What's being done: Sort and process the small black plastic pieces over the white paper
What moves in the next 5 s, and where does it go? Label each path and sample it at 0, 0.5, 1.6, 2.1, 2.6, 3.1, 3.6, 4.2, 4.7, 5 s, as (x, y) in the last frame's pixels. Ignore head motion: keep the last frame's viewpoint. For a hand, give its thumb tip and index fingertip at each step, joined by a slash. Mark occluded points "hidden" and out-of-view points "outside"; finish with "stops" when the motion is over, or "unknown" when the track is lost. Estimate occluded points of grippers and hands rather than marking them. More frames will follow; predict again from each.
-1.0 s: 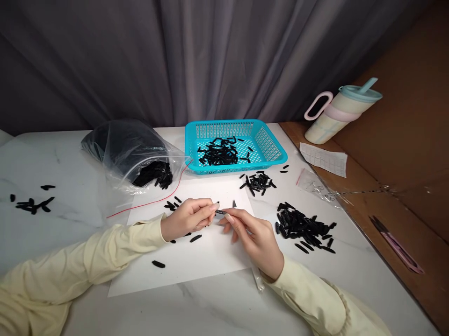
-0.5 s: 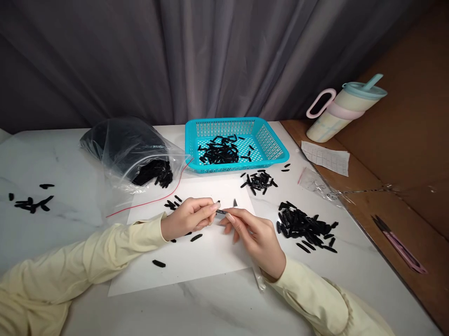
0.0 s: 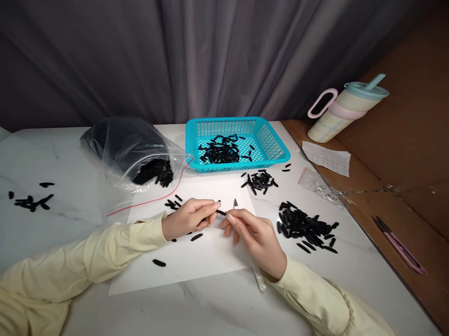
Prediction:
white craft knife: (255, 267) (255, 267) (247, 181) (258, 192) (272, 215) (285, 254) (282, 258) (293, 193) (272, 191) (278, 188)
right hand: (231, 217)/(223, 223) (229, 214)/(224, 221) (256, 195)/(255, 186) (248, 192)/(245, 208) (240, 218)/(239, 224) (237, 222)/(238, 230) (235, 223)/(239, 234) (252, 204)/(255, 210) (250, 208)/(265, 222) (251, 208)/(266, 222)

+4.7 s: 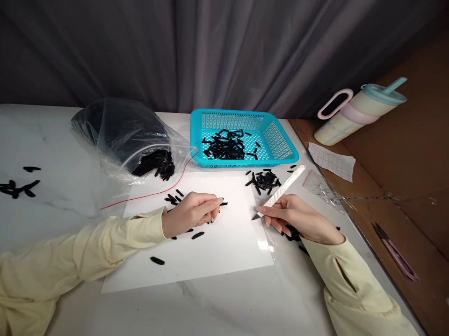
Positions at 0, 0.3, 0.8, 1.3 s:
white craft knife: (280, 192) (287, 190) (249, 269) (281, 258)
right hand: (256, 209)/(270, 224) (258, 209)/(271, 225) (268, 229)/(255, 239) (257, 225)/(262, 242)

